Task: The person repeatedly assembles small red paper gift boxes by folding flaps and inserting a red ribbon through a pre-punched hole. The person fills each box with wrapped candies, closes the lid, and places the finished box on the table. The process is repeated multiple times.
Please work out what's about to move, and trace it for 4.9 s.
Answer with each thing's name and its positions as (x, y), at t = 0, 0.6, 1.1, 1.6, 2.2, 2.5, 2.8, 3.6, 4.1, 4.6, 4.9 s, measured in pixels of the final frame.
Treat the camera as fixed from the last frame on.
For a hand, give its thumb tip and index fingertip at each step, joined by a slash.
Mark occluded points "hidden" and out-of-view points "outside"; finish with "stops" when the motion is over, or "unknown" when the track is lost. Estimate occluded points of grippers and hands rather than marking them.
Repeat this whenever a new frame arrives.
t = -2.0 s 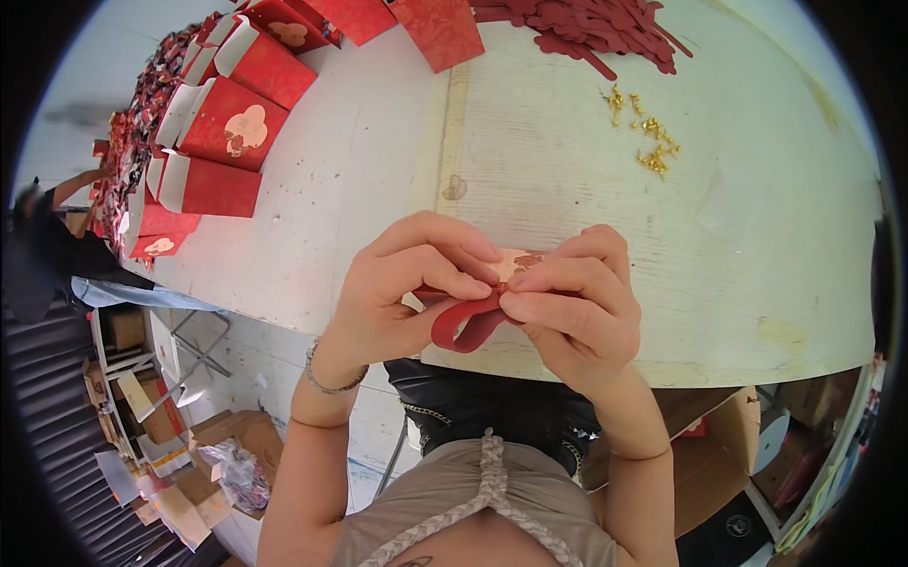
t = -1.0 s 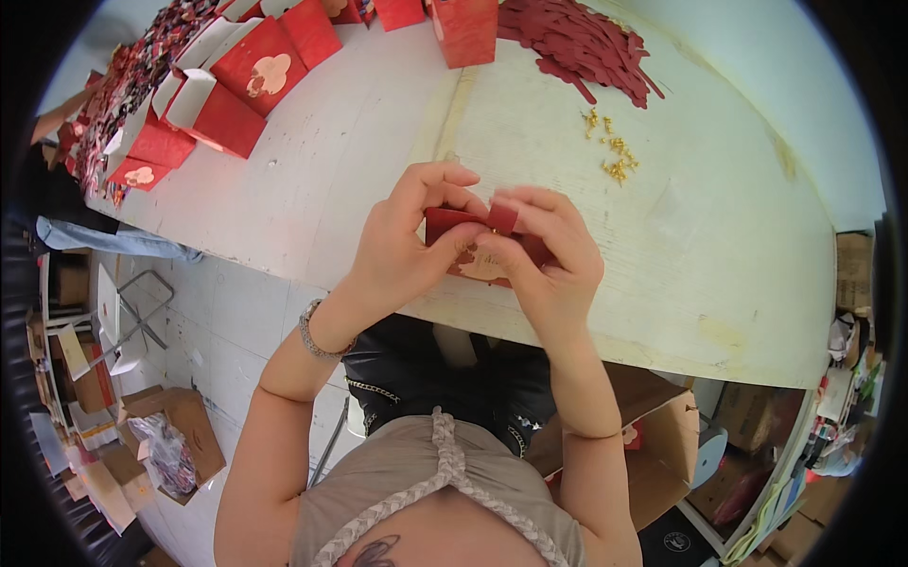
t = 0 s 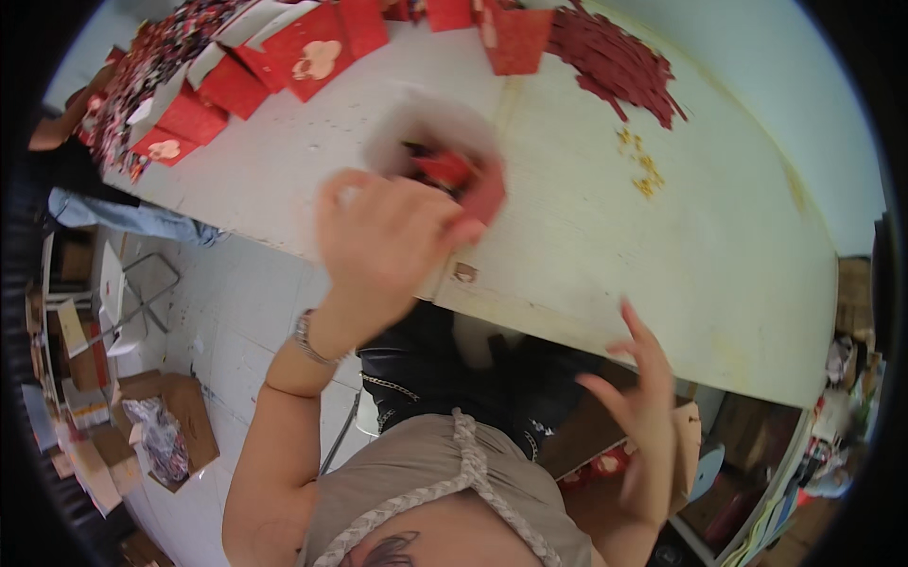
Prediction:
red paper gift box: (440, 167) (544, 228) (536, 242) (523, 261) (515, 265) (543, 187) (495, 187) (545, 218) (539, 216) (544, 223) (546, 225)
dark red ribbon strap: hidden hidden hidden hidden hidden hidden hidden (567, 168) (538, 103) (584, 162) (604, 233)
small gold fastener pin: hidden hidden hidden hidden hidden hidden hidden hidden hidden (550, 196) (557, 221)
left hand: (460, 224)/(440, 212) (522, 222)/(509, 185) (534, 182)/(509, 145) (525, 195)/(531, 188) (500, 198)/(512, 189) (517, 173)/(512, 126) (470, 154)/(474, 146) (521, 175)/(531, 163) (526, 168)/(525, 158) (534, 195)/(536, 178) (540, 204)/(546, 190)
right hand: (590, 382)/(621, 349) (555, 253)/(592, 237) (585, 208)/(589, 197) (579, 220)/(575, 205) (575, 229)/(567, 209) (567, 214)/(580, 189) (560, 155)/(547, 139) (573, 187)/(580, 177) (627, 160)/(625, 156) (565, 223)/(568, 203) (566, 231)/(571, 216)

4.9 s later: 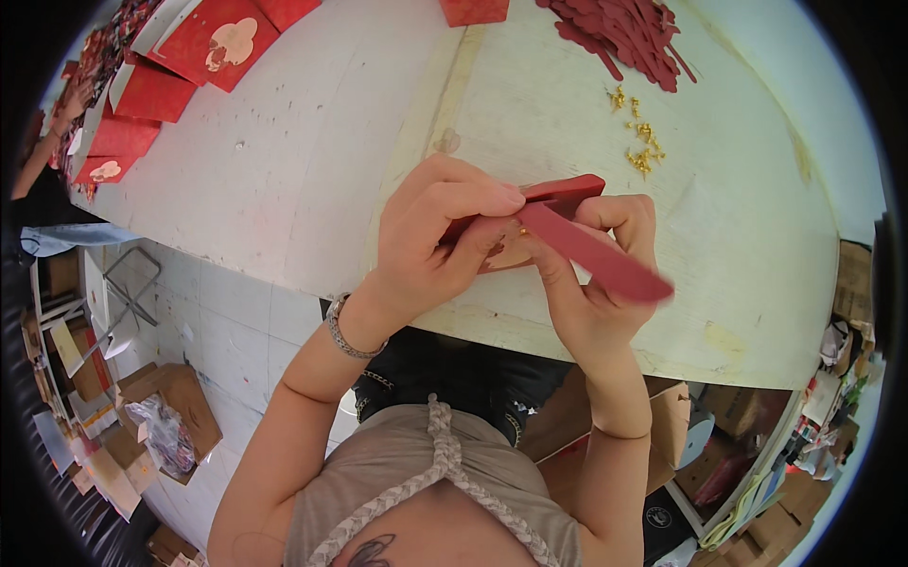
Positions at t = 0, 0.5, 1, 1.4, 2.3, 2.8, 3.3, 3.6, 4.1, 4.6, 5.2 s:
red paper gift box: (511, 224) (539, 214) (539, 246) (515, 213) (509, 205) (509, 208) (499, 215) (510, 236) (501, 274) (554, 322) hidden
dark red ribbon strap: (585, 251) (586, 302) (551, 92) (471, 216) (466, 237) (470, 256) (476, 232) (477, 249) (531, 264) (637, 332) hidden
small gold fastener pin: (522, 231) (520, 208) hidden hidden hidden hidden hidden hidden hidden hidden hidden
red paper gift box: hidden hidden hidden hidden hidden (126, 155) (126, 155) (126, 155) (126, 155) (126, 155) (427, 233)
left hand: (501, 208)/(507, 196) (521, 241)/(510, 225) (499, 155)/(567, 156) (473, 177)/(468, 173) (447, 201)/(466, 190) (463, 250)/(494, 214) (467, 244)/(468, 224) (463, 242)/(478, 226) (481, 256)/(488, 233) (318, 175)/(241, 123) (327, 241)/(328, 267)
right hand: (535, 240)/(541, 230) (543, 243)/(553, 232) (527, 223)/(544, 209) (510, 252)/(531, 233) (511, 251)/(532, 238) (518, 261)/(529, 241) (498, 264)/(523, 229) (500, 268)/(528, 259) (512, 258)/(508, 239) (625, 339)/(626, 327) (532, 336)/(558, 208)

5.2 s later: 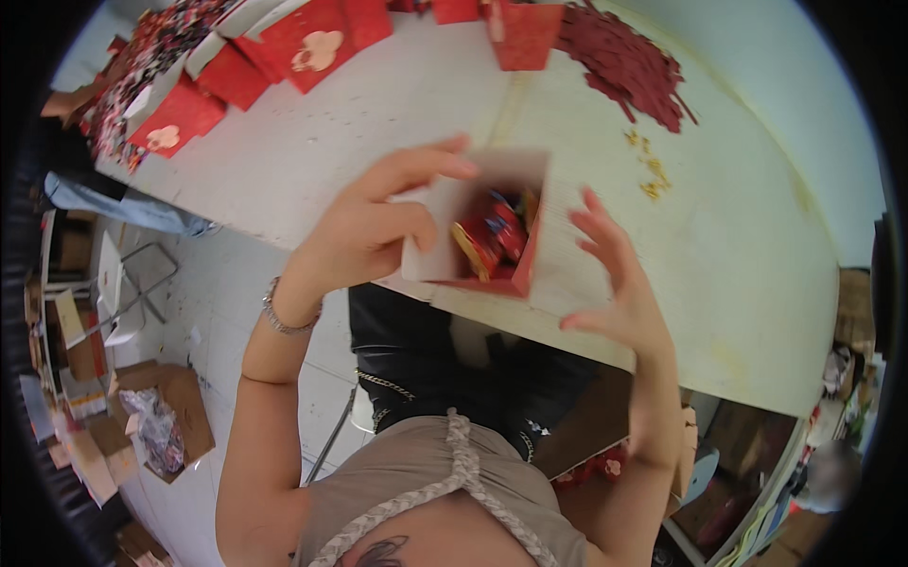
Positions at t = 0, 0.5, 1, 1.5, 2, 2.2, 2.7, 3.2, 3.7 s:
red paper gift box: (485, 227) (547, 215) (542, 245) (540, 243) (539, 244) (530, 261) (515, 185) (534, 224) (539, 238)
left hand: (402, 221)/(406, 237) (510, 264)/(488, 175) (539, 196)/(520, 183) (538, 193)/(547, 172) (528, 187)/(544, 185) (526, 200)/(545, 197) (507, 173)/(516, 161) (525, 175)/(519, 165) (535, 165)/(545, 162)
right hand: (564, 325)/(587, 216) (530, 286)/(602, 239) (577, 222)/(588, 231) (591, 216)/(598, 200) (587, 238)/(573, 231) (571, 254)/(568, 223) (614, 115)/(607, 96) (632, 93)/(641, 92) (597, 195)/(598, 188)

